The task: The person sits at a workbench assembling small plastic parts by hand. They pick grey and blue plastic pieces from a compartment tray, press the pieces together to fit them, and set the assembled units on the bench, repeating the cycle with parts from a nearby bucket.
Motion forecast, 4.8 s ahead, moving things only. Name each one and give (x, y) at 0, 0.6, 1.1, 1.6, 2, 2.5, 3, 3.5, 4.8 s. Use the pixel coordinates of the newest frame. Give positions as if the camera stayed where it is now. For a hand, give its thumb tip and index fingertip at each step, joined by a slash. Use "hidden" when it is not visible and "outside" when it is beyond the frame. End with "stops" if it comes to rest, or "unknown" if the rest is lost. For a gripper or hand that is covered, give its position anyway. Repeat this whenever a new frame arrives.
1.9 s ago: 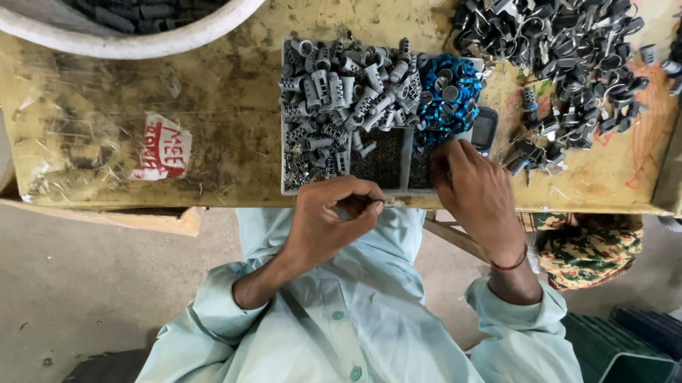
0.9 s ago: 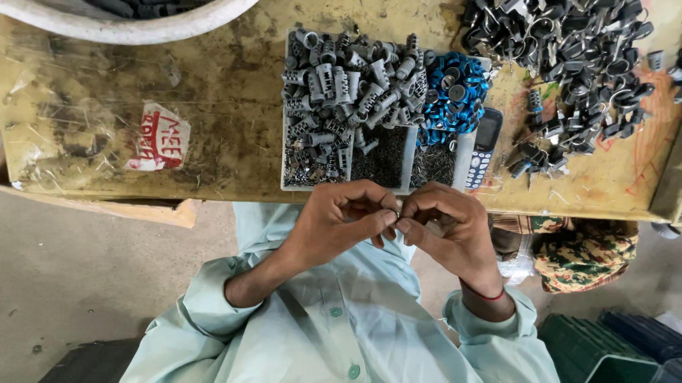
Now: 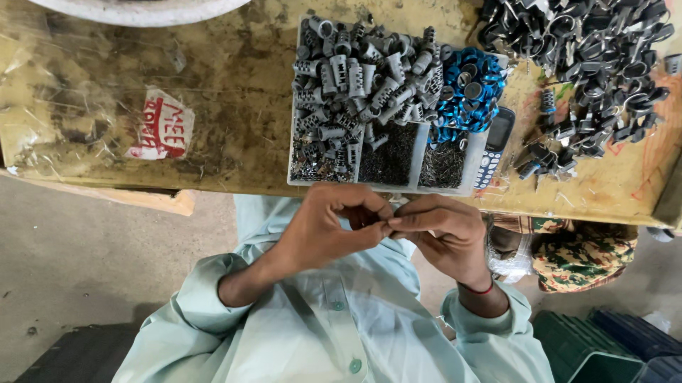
grey slotted lock cylinder: (378, 141) (391, 173) (403, 201) (401, 206) (405, 216) (404, 211) (398, 210) hidden (410, 211)
tiny metal lock shutter: (389, 222) (387, 218) (392, 202) (393, 208) (397, 216) (398, 211) hidden hidden hidden
left hand: (382, 230)/(385, 223) (381, 222)/(382, 220) (389, 207)/(381, 209) (388, 213)/(377, 214) (389, 219)/(377, 220) (389, 212)/(381, 213) (390, 220)/(379, 210) (383, 215)/(388, 205) (382, 223)/(406, 213)
right hand: (398, 232)/(400, 225) (392, 153)/(394, 136) (414, 200)/(407, 188) (417, 199)/(404, 192) (418, 208)/(407, 203) (409, 213)/(413, 200) (404, 218)/(406, 201) (434, 159)/(438, 150) (430, 225)/(426, 201)

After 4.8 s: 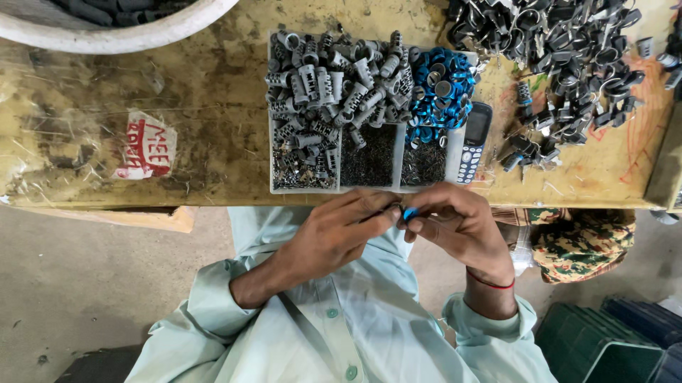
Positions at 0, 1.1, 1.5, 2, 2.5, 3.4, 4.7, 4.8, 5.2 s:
grey slotted lock cylinder: (395, 212) (385, 233) (389, 225) (391, 226) (399, 234) hidden (520, 171) stops
blue lock cap: (409, 214) (396, 236) (400, 228) (400, 226) (405, 233) hidden (522, 166) stops
bunch of black-headed keys: hidden hidden (616, 176) (455, 215) (459, 219) (444, 223) (540, 161) stops
left hand: (373, 227)/(394, 215) (392, 245)/(400, 223) (393, 238)/(404, 216) (387, 229)/(403, 206) (380, 244)/(407, 220) (416, 264)/(419, 227) (299, 184)/(309, 169) (298, 183)/(309, 169) (302, 182)/(304, 163)
right hand: (420, 225)/(414, 201) (529, 152)/(526, 133) (613, 179)/(603, 173) (422, 234)/(439, 208) (429, 240)/(426, 206) (462, 240)/(458, 183) (389, 168)/(391, 157) (391, 163)/(393, 153) (385, 166)/(390, 159)

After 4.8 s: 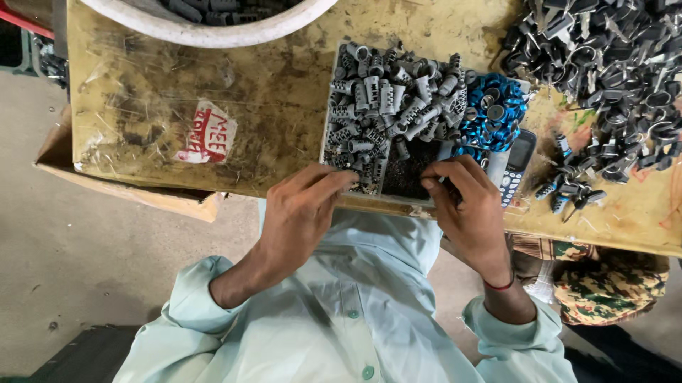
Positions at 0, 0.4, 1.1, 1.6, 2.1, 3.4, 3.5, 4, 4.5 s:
tiny metal lock shutter: hidden hidden (346, 186) (422, 213) (420, 216) (424, 215) (422, 216) (423, 224) (431, 226)
tiny dark spring: hidden hidden hidden (427, 211) (423, 216) (427, 220) (425, 221) (427, 227) (434, 228)
left hand: (337, 189)/(350, 176) (341, 188)/(346, 169) (344, 193)/(349, 175) (412, 219)/(419, 203) (408, 223)/(417, 205) (419, 216)/(423, 212) (416, 216)/(422, 215) (415, 226)/(420, 223) (419, 226)/(425, 221)
right hand: (427, 180)/(431, 171) (421, 182)/(427, 176) (426, 183)/(430, 177) (432, 213)/(436, 209) (426, 221)/(438, 212) (435, 218)/(442, 218) (428, 223)/(434, 224) (436, 230)/(431, 232) (444, 229)/(435, 229)

